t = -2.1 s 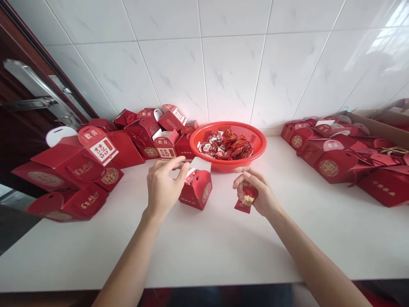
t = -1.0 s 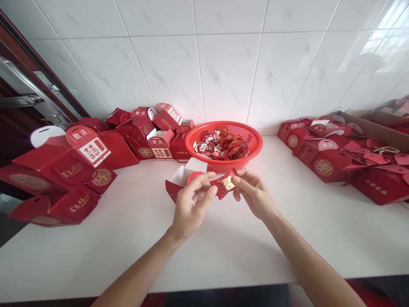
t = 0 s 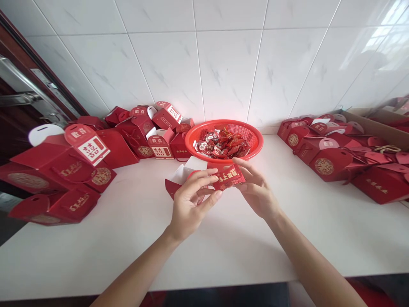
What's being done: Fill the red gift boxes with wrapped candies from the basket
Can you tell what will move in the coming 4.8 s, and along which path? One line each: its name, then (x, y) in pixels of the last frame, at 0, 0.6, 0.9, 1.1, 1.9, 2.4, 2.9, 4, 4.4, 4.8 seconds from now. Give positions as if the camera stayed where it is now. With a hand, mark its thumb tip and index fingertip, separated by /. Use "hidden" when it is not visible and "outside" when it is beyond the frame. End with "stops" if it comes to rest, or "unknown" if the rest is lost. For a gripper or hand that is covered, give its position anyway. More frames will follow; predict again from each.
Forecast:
red gift box with gold emblem: (183, 182) (183, 182) (183, 182) (183, 182) (198, 189) (202, 191) (202, 193) (196, 203) stops
red and gold wrapped candy: (228, 177) (228, 179) (229, 179) (224, 181) (222, 167) (203, 164) (203, 190) (203, 190) hidden hidden
left hand: (221, 193)/(220, 180) (220, 194)/(221, 178) (219, 194)/(221, 176) (210, 188)/(215, 174) (202, 197)/(197, 168) (202, 200)/(195, 162) (203, 200)/(193, 163) (179, 199)/(187, 175) (187, 195)/(194, 170) (192, 193)/(199, 169)
right hand: (239, 187)/(234, 160) (234, 187)/(234, 161) (236, 181)/(236, 168) (234, 180)/(236, 179) (231, 169)/(234, 170) (212, 161)/(216, 165) (210, 177)/(210, 181) (213, 187)/(219, 188) (212, 188)/(209, 187) (211, 190)/(207, 197)

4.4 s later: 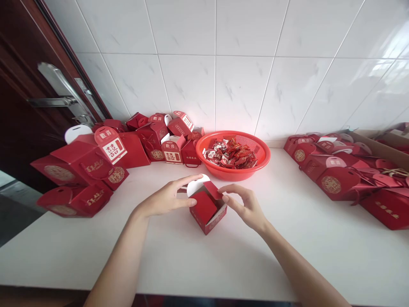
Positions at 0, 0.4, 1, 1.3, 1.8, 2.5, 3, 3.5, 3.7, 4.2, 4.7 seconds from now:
red gift box with gold emblem: (208, 207) (208, 207) (209, 209) (218, 212) (218, 205) (218, 203) (218, 203) (218, 203) (218, 203) (217, 204) (217, 206)
left hand: (197, 200)/(205, 176) (203, 198)/(210, 175) (210, 204)/(213, 188) (215, 206)/(221, 190) (215, 196)/(218, 184) (210, 186)/(214, 177) (206, 176)/(192, 193) (200, 172)/(205, 178) (202, 174)/(196, 187) (203, 175)/(203, 183) (206, 178)/(207, 185)
right hand: (222, 195)/(219, 194) (222, 197)/(217, 203) (217, 199)/(219, 189) (223, 195)/(220, 183) (242, 180)/(224, 171) (254, 174)/(239, 175) (248, 180)/(235, 182) (236, 188)/(232, 183) (232, 190)/(229, 183) (220, 195)/(212, 190) (219, 192)/(219, 201)

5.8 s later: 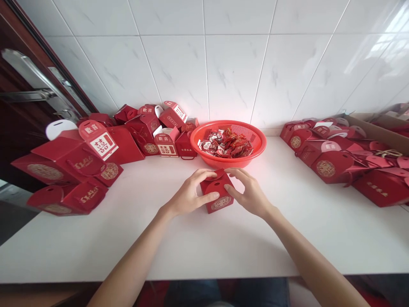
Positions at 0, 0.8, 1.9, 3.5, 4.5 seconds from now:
red gift box with gold emblem: (217, 192) (230, 191) (375, 189) (371, 187) (371, 187)
red gift box with cord handles: (59, 162) (59, 162) (59, 162) (66, 151) (233, 185)
left hand: (219, 194)/(219, 176) (228, 200)/(229, 175) (223, 197)/(227, 186) (84, 141)/(78, 129) (227, 204)/(230, 215)
right hand: (226, 185)/(222, 174) (228, 204)/(237, 175) (363, 188)/outside (239, 198)/(231, 197) (251, 182)/(249, 169)

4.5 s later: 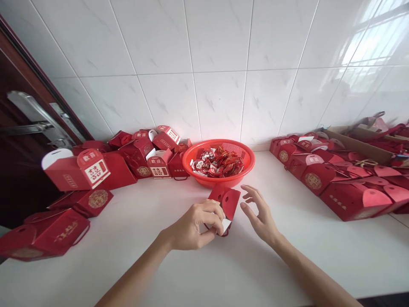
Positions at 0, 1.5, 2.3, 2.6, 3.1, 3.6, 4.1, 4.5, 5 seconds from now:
red and white candy packet: hidden hidden hidden hidden hidden hidden hidden (227, 160) (243, 189)
left hand: (218, 228)/(221, 241) (207, 202)/(214, 193) (214, 212)/(211, 187) (214, 212)/(211, 188) (213, 205)/(212, 187) (207, 168)/(208, 167) (218, 161)/(216, 162) (225, 160)/(227, 151) (244, 177)/(242, 169)
right hand: (242, 202)/(239, 188) (233, 217)/(229, 206) (217, 197)/(220, 211) (221, 203)/(222, 206) (231, 201)/(229, 194) (243, 194)/(236, 186) (244, 189)/(238, 183) (248, 184)/(243, 179) (243, 197)/(243, 203)

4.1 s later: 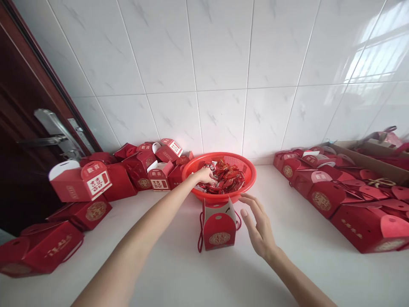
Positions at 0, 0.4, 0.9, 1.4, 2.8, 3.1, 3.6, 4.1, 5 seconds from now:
red and white candy packet: hidden (226, 176) (239, 210) (236, 212) (238, 220) (246, 210) (251, 202) stops
left hand: (219, 175)/(216, 176) (223, 176)/(226, 166) (241, 198)/(240, 187) (232, 192)/(229, 207) (237, 201)/(234, 214) (222, 183)/(223, 188) (230, 183)/(232, 183) (211, 172)/(215, 170) (225, 187)/(220, 186)
right hand: (242, 209)/(237, 201) (246, 203)/(242, 197) (239, 220)/(239, 226) (234, 223)/(237, 229) (242, 210)/(230, 221) (251, 203)/(240, 210) (256, 196)/(247, 199) stops

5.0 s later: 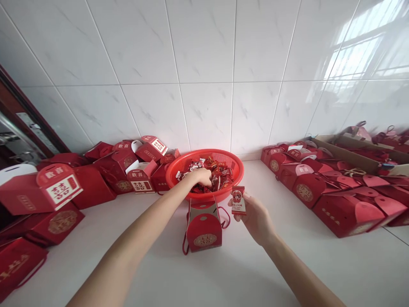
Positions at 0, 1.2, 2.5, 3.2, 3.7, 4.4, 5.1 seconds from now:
red and white candy packet: (238, 200) (237, 203) (249, 194) hidden hidden hidden (244, 190)
dark red candy with white label: hidden (198, 162) (232, 203) (231, 234) (228, 235) (226, 228) (245, 203)
left hand: (213, 185)/(209, 184) (201, 172)/(195, 174) (229, 179)/(226, 185) (214, 177)/(214, 178) (212, 177)/(216, 178) (224, 189)/(229, 183) (221, 191)/(223, 185)
right hand: (243, 193)/(234, 198) (240, 195)/(233, 200) (243, 192)/(241, 194) (239, 235)/(234, 237) (231, 243)/(236, 242) (235, 234)/(233, 236) (245, 198)/(242, 201)

